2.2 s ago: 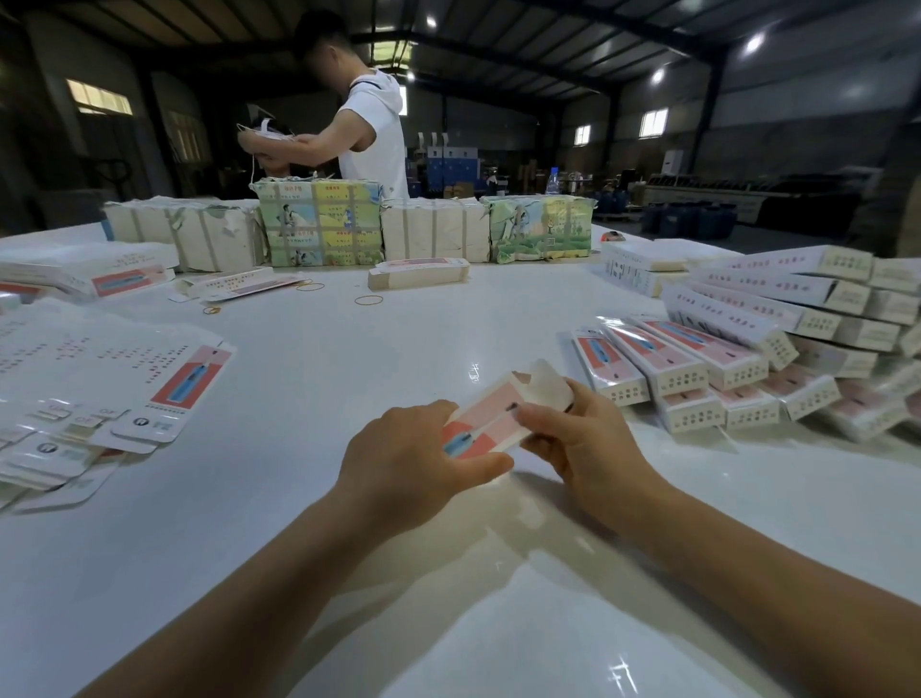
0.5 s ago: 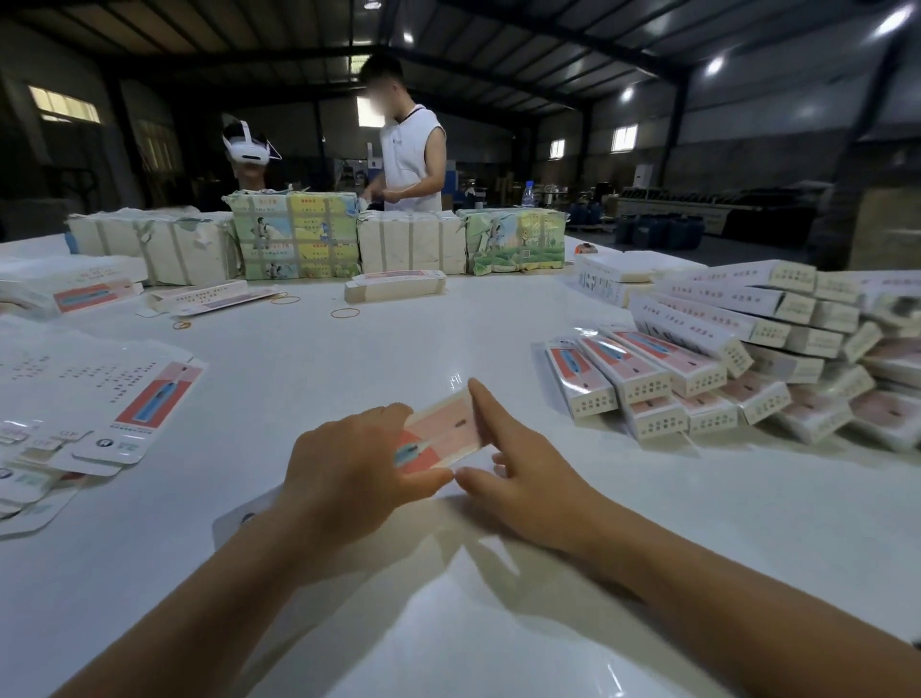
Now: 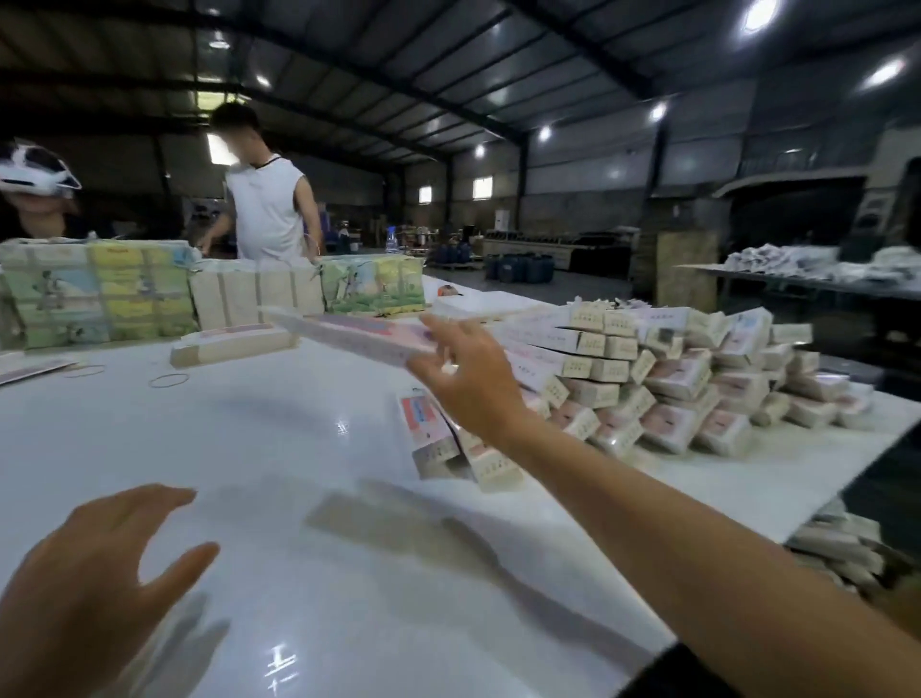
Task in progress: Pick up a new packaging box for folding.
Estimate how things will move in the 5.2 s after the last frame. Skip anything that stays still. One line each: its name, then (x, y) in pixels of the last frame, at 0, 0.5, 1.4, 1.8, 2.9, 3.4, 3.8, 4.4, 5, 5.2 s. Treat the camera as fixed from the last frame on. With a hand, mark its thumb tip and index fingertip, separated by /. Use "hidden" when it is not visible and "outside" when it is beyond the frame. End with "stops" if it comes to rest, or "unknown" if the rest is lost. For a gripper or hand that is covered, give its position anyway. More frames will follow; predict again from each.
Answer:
white and pink toothbrush box: (367, 338) (581, 314) hidden hidden hidden hidden hidden hidden hidden hidden
white and pink toothbrush box: outside outside outside outside (225, 577) (204, 538) (205, 543) (184, 545) (211, 554) (210, 556)
left hand: (217, 550)/(182, 512) (217, 601)/(217, 573) (151, 505)/(140, 483) outside (173, 540)/(188, 542) (276, 549)/(213, 471) (266, 559)/(221, 500) (244, 571)/(223, 505) (271, 582)/(245, 503) (272, 581)/(248, 502)
right hand: (408, 352)/(415, 312) (621, 307)/(630, 310) (306, 532)/(295, 522) (324, 553)/(309, 544) (343, 480)/(340, 484) (297, 495)/(291, 445) (283, 548)/(262, 510) (309, 485)/(292, 477) (319, 497)/(304, 456) (319, 489)/(277, 489)

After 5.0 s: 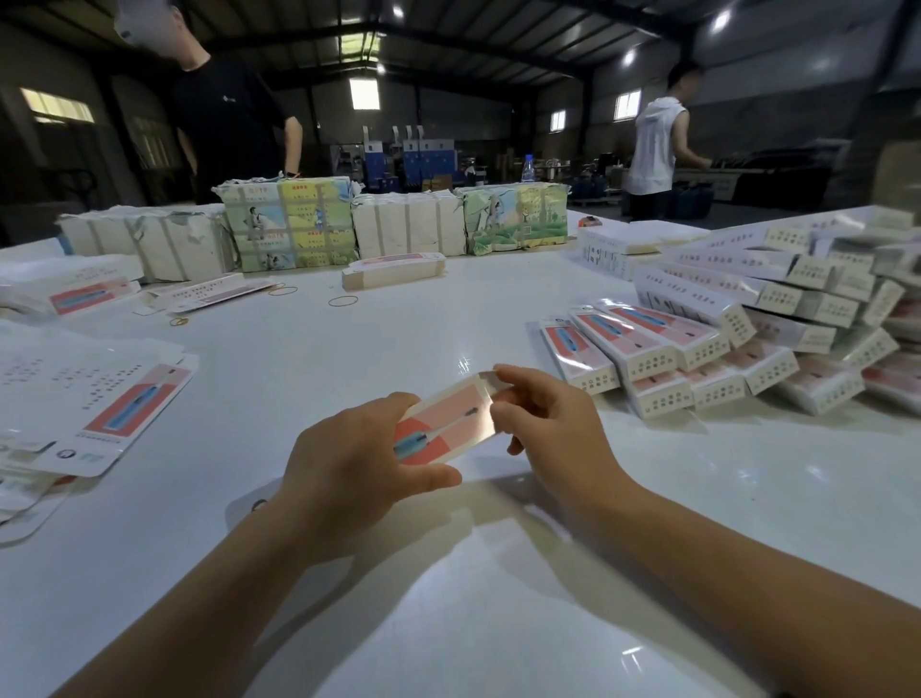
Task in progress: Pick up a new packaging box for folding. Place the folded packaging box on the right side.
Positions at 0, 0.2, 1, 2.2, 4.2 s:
left hand: (460, 472)/(428, 404) (462, 472)/(429, 403) (486, 443)/(440, 409) (471, 446)/(435, 381) (414, 461)/(416, 447)
right hand: (495, 406)/(481, 366) (496, 399)/(462, 392) (484, 391)/(480, 343) (504, 389)/(472, 386) (895, 98)/(909, 77)

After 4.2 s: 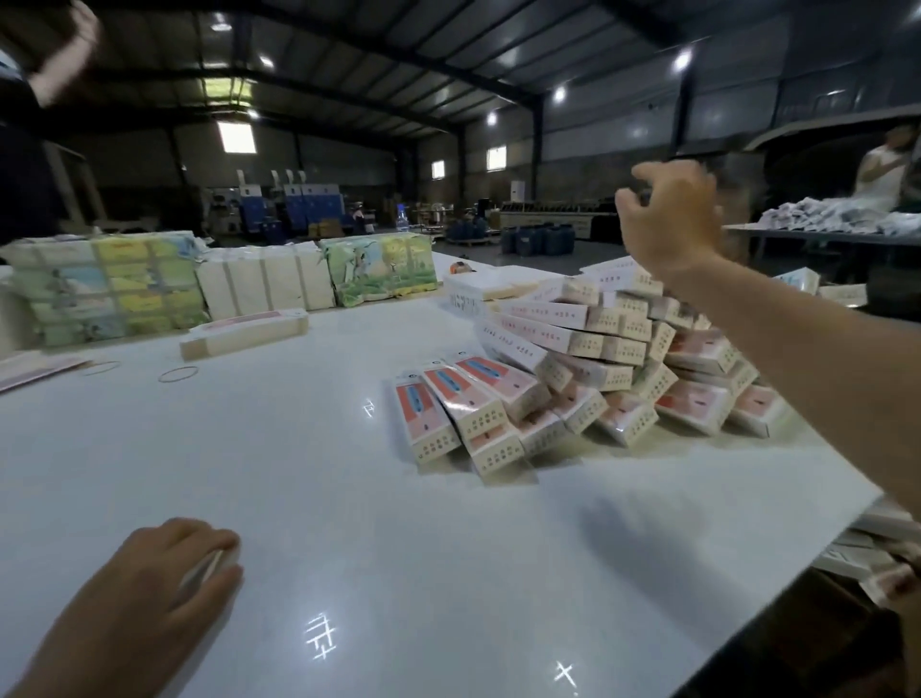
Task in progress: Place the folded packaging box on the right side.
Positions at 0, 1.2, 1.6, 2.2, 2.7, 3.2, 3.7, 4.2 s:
white and pink toothbrush box: hidden outside outside (107, 610) (126, 605) (80, 607) (99, 613) (68, 645)
left hand: (224, 578)/(236, 555) outside outside (149, 544)/(171, 529) (290, 590)/(239, 475) (266, 576)/(225, 485) (264, 602)/(239, 469) (233, 615)/(238, 504)
right hand: (628, 183)/(638, 167) (320, 538)/(305, 523) (321, 542)/(307, 527) (346, 460)/(336, 473) (315, 486)/(317, 424) (267, 522)/(254, 501) (328, 504)/(317, 475) (314, 542)/(291, 500)

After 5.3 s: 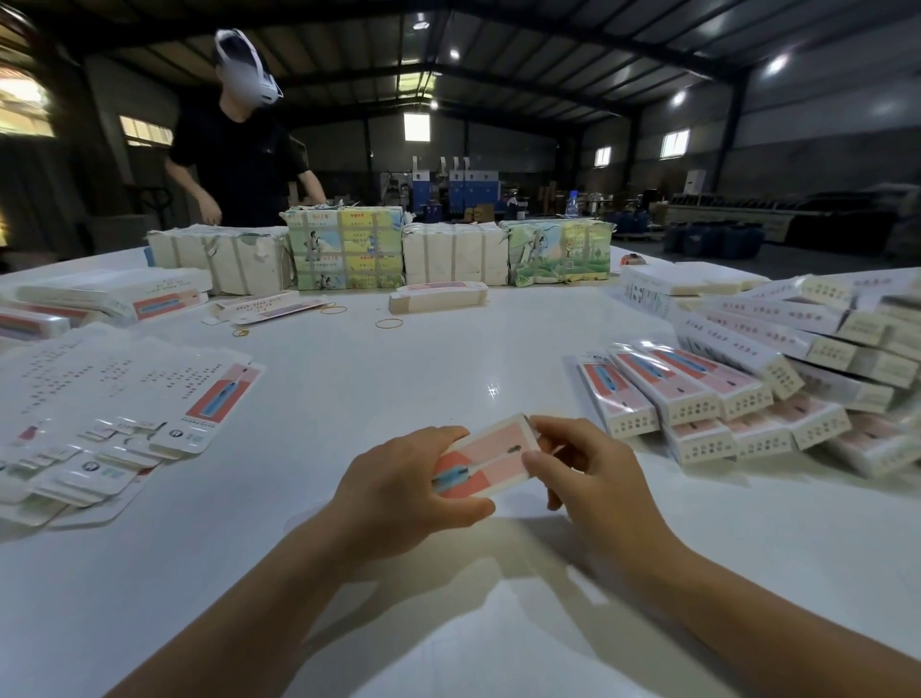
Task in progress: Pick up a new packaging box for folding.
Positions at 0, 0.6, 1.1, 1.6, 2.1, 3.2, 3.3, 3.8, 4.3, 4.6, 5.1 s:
white and pink toothbrush box: (443, 476) (468, 466) (462, 469) (459, 470) (463, 474) (428, 463) (431, 482) (757, 167) (905, 276) hidden hidden
left hand: (493, 500)/(477, 438) (525, 479)/(491, 432) (515, 484)/(481, 439) (514, 489)/(490, 429) (516, 498)/(492, 427) (475, 487)/(462, 432) (474, 515)/(460, 469) (453, 494)/(450, 483) (463, 485)/(465, 475) (478, 475)/(471, 460) (427, 438)/(424, 423)
right hand: (526, 449)/(518, 414) (537, 427)/(519, 410) (548, 413)/(506, 426) (548, 420)/(521, 401) (550, 433)/(527, 416) (487, 488)/(509, 378) (481, 514)/(469, 410) (799, 190)/(819, 175) outside (671, 238)/(655, 230) (519, 467)/(506, 457)

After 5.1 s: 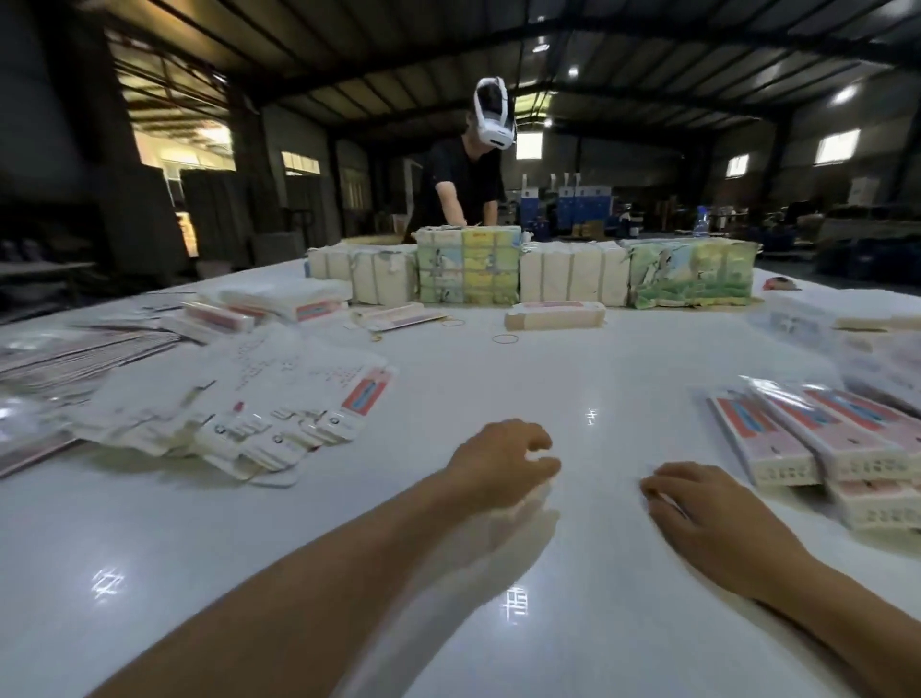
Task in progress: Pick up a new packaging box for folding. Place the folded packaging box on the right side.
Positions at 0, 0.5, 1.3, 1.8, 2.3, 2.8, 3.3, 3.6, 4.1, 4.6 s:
white and pink toothbrush box: (341, 391) (338, 384) (568, 475) (596, 477) (587, 473) (567, 465) (579, 483) (584, 491) (597, 483) (596, 482)
left hand: (553, 456)/(548, 441) (364, 404)/(313, 383) (528, 442)/(537, 439) (656, 512)/(620, 424) (637, 501)/(603, 416) (625, 502)/(592, 440) (641, 523)/(613, 453) (646, 530)/(619, 457) (669, 509)/(621, 450) (661, 502)/(614, 455)
right hand: (649, 500)/(632, 487) (630, 466)/(640, 499) (707, 433)/(701, 449) (699, 443)/(704, 394) (651, 485)/(642, 461) (699, 447)/(700, 431) (676, 466)/(702, 399) (678, 475)/(648, 458) (665, 454)/(680, 428) (689, 437)/(645, 435)

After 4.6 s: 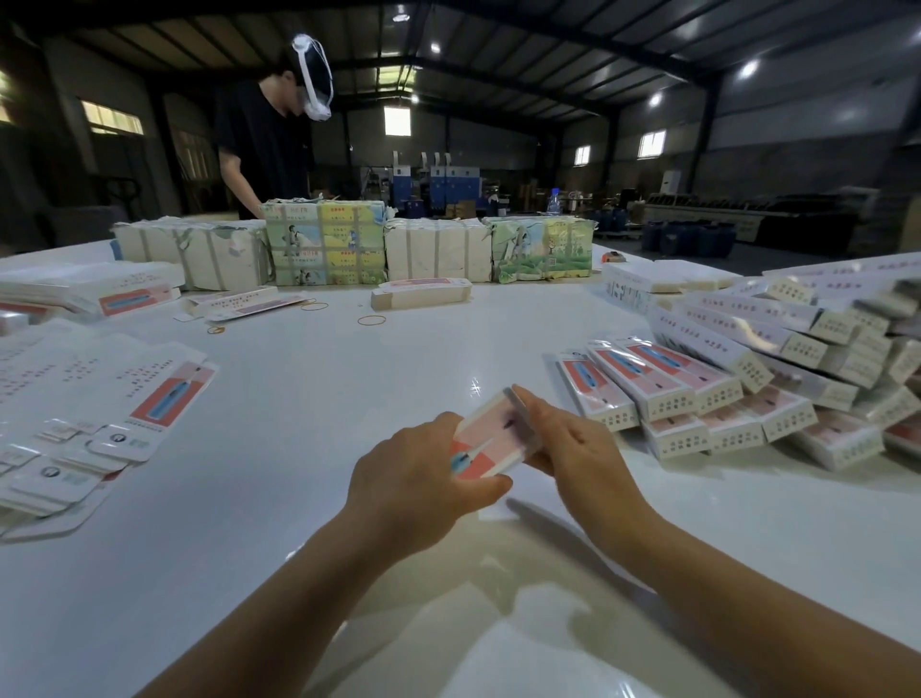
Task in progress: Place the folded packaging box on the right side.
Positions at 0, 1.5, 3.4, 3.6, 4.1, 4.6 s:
left hand: (511, 468)/(470, 428) (502, 461)/(464, 414) (492, 484)/(479, 456) (481, 475)/(473, 451) (265, 377)/(234, 364) (144, 406)/(86, 396)
right hand: (528, 402)/(493, 405) (505, 427)/(506, 365) (769, 195)/(751, 187) (525, 415)/(515, 419) (512, 493)/(497, 471) (503, 470)/(504, 467)

